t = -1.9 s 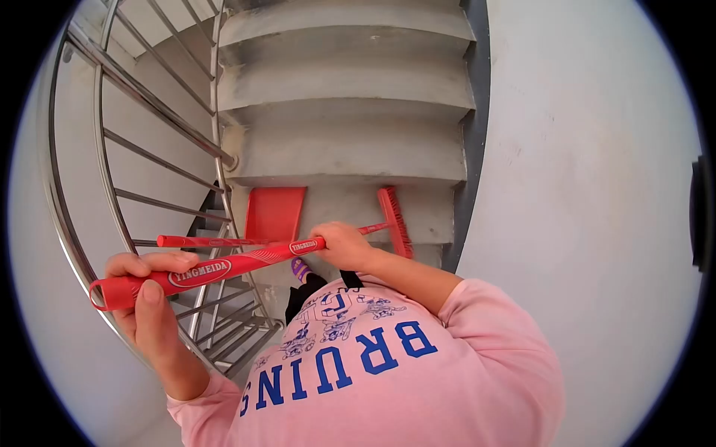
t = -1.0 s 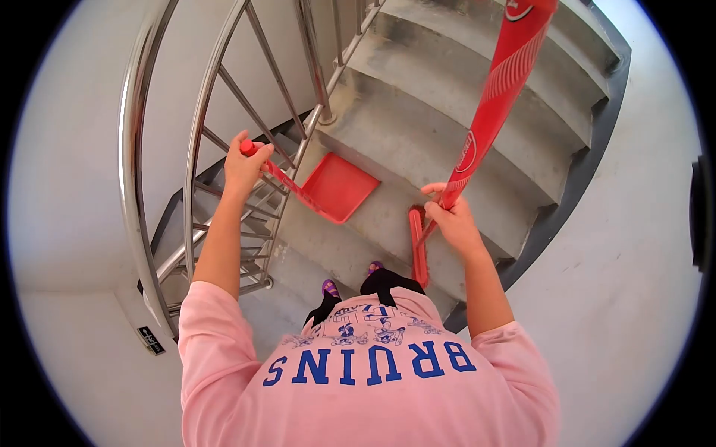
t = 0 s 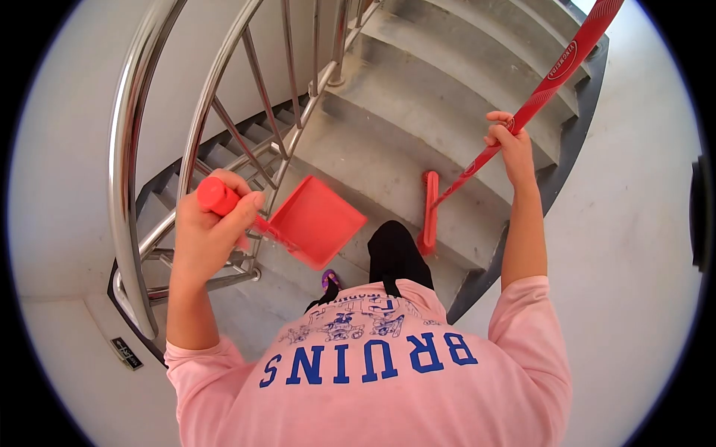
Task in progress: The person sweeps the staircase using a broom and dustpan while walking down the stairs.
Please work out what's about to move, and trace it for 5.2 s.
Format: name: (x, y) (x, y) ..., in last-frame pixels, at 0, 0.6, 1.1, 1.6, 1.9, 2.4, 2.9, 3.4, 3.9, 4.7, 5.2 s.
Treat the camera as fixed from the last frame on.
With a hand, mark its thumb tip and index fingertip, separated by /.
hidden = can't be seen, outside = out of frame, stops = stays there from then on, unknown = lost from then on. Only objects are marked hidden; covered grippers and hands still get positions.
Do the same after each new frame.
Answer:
red broom: (483, 160) (480, 161) (473, 177) (433, 235) (442, 235) (403, 207) (395, 213) (410, 217) (359, 221) (375, 165) (367, 184)
red long-handled dustpan: (313, 223) (315, 220) (318, 222) (394, 241) stops
left hand: (256, 196)/(249, 201) (279, 205)/(276, 211) (275, 228)/(254, 190) (275, 259)/(283, 152) (283, 198)/(292, 194) (155, 180)/(173, 164) unknown
right hand: (494, 128)/(490, 118) (486, 133)/(483, 123) (475, 148)/(471, 138) (422, 230)/(422, 217) (391, 226)/(391, 218) (334, 205)/(334, 193) (303, 234)/(298, 208) (346, 239)/(344, 227) (301, 246)/(297, 237) (305, 187)/(306, 168) (283, 216)/(286, 196)

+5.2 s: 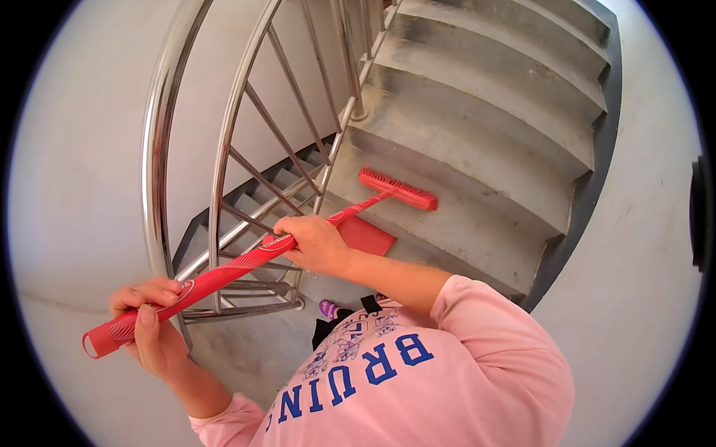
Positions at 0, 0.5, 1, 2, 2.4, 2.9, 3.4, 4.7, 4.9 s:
red broom: (336, 220) (329, 247) (333, 192) (342, 267) (408, 229) (372, 253) (376, 321) (493, 354) (486, 359)
left hand: (144, 311)/(138, 293) (93, 395)/(82, 369) (198, 283)/(190, 273) (110, 430)/(124, 418) (216, 371)/(201, 349) (169, 385)/(159, 358) unknown
right hand: (281, 249)/(281, 232) (264, 290)/(257, 274) (292, 217)/(291, 207) (273, 311)/(267, 299) (347, 255)/(351, 243) (320, 272)/(325, 262) (290, 320)/(295, 308) (437, 329)/(440, 325) (420, 332)/(424, 328)

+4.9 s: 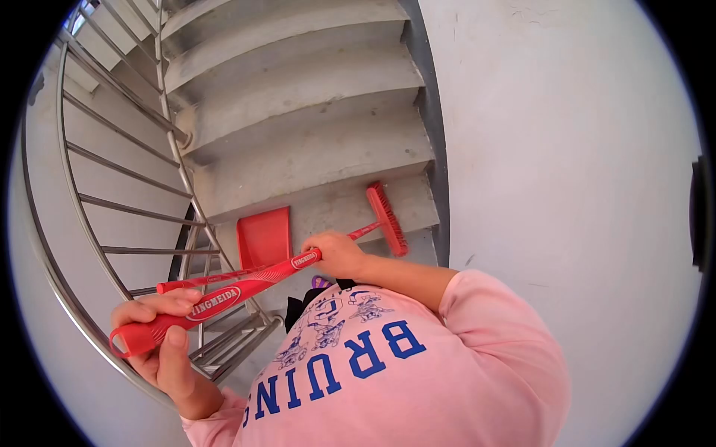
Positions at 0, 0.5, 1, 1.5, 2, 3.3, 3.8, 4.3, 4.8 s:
red broom: (356, 235) (381, 244) (384, 235) (347, 249) (275, 260) (311, 270) (311, 282) (308, 282) (291, 280)
red long-handled dustpan: (264, 239) (264, 239) (264, 239) (264, 239) (264, 239) (247, 304) (271, 363) (279, 346) (275, 319)
left hand: (178, 331)/(145, 306) (174, 388)/(137, 352) (234, 305)/(216, 288) (191, 356)/(163, 333) (159, 364)/(96, 309) (237, 366)/(235, 363) (259, 412)/(258, 412) (260, 372)/(260, 372) (250, 356)/(248, 354)
right hand: (308, 259)/(309, 253) (324, 265)/(323, 255) (346, 243)/(345, 238) (312, 266)/(309, 262) (277, 269)/(269, 259) (293, 250)/(284, 233) (290, 269)/(280, 249) (285, 268)/(275, 250) (265, 269)/(260, 254)

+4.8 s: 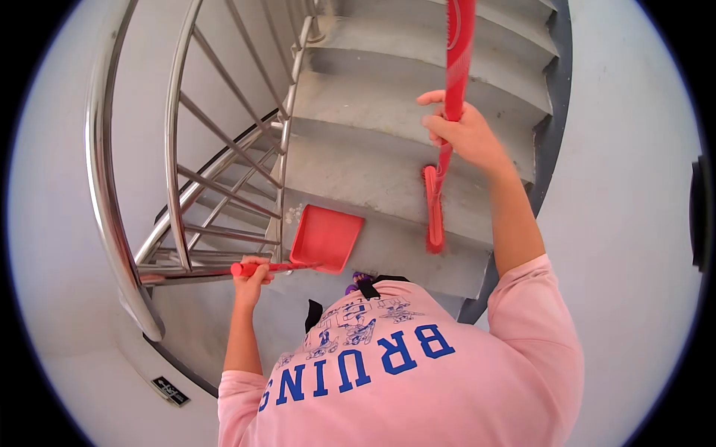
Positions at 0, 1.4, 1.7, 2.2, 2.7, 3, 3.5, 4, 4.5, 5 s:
red broom: (445, 156) (373, 232) (332, 237) (258, 260) (299, 211) (302, 218) (267, 268) (261, 204) (258, 220) (254, 256)
red long-handled dustpan: (324, 239) (257, 301) stops
left hand: (265, 264)/(263, 262) (182, 260)/(194, 250) (131, 280)/(142, 265) (70, 368)/(66, 347) (199, 373)/(175, 346) (183, 377)/(163, 348) (112, 433)/(106, 405) (141, 352)/(136, 337) (141, 367)/(134, 347) (96, 421)/(91, 395)
right hand: (429, 121)/(425, 108) (328, 239)/(318, 231) (285, 242)/(277, 233) (206, 288)/(197, 271) (280, 235)/(274, 228) (276, 242)/(271, 235) (232, 301)/(228, 291) (235, 227)/(232, 221) (234, 247)/(230, 238) (216, 295)/(208, 285)

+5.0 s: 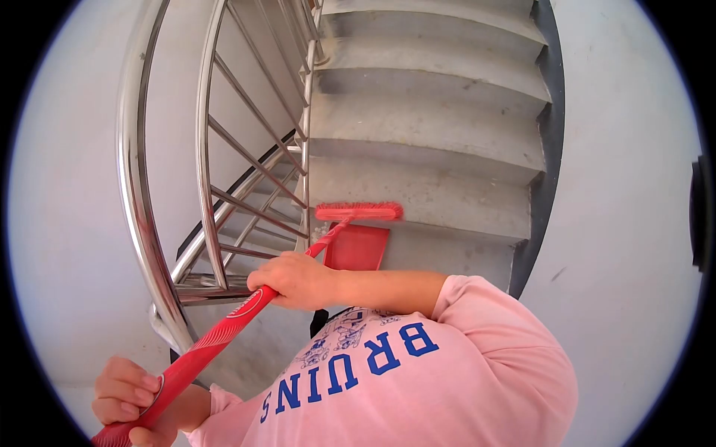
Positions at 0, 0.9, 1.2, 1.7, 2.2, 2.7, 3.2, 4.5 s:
red broom: (315, 249) (397, 205) (366, 209) (332, 230) (324, 221) (301, 273) (401, 271) (540, 290)
left hand: (140, 436)/(134, 408) (204, 293)/(204, 278) (191, 343)/(184, 316) (133, 420)/(123, 387) (180, 361)/(174, 342) (130, 420)/(119, 396) (214, 353)/(209, 334) (497, 276)/(497, 260)
right hand: (269, 299)/(261, 290) (349, 231)/(342, 223) (322, 241)/(317, 234) (282, 280)/(276, 270) (285, 256)/(285, 248) (257, 309)/(250, 300) (349, 270)/(347, 262) (488, 273)/(492, 270)

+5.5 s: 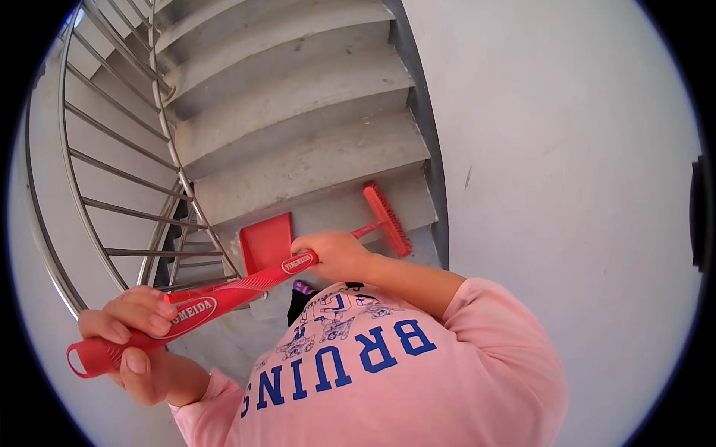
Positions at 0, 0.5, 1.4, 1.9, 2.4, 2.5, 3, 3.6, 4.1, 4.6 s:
red broom: (357, 234) (378, 216) (263, 239) (281, 192) (286, 223) (287, 231) (286, 268) (291, 303) (289, 329) (281, 340)
red long-handled dustpan: (266, 245) (266, 245) (266, 245) (261, 253) (256, 264) (257, 276) (276, 334) (281, 330) (282, 341) (258, 431)
left hand: (135, 358)/(120, 329) (221, 246)/(216, 232) (139, 319)/(98, 281) (197, 288)/(195, 289) (213, 319)/(215, 320) (211, 339)/(213, 340) (238, 373)/(238, 373) (259, 361)/(260, 360) (261, 354)/(256, 351) (233, 441)/(207, 422)
right hand: (306, 264)/(301, 255) (342, 224)/(340, 217) (262, 258)/(257, 249) (270, 213)/(260, 205) (278, 211)/(265, 200) (277, 213)/(265, 201) (273, 252)/(259, 238) (281, 294)/(269, 282) (278, 323)/(269, 313) (285, 342)/(271, 339)

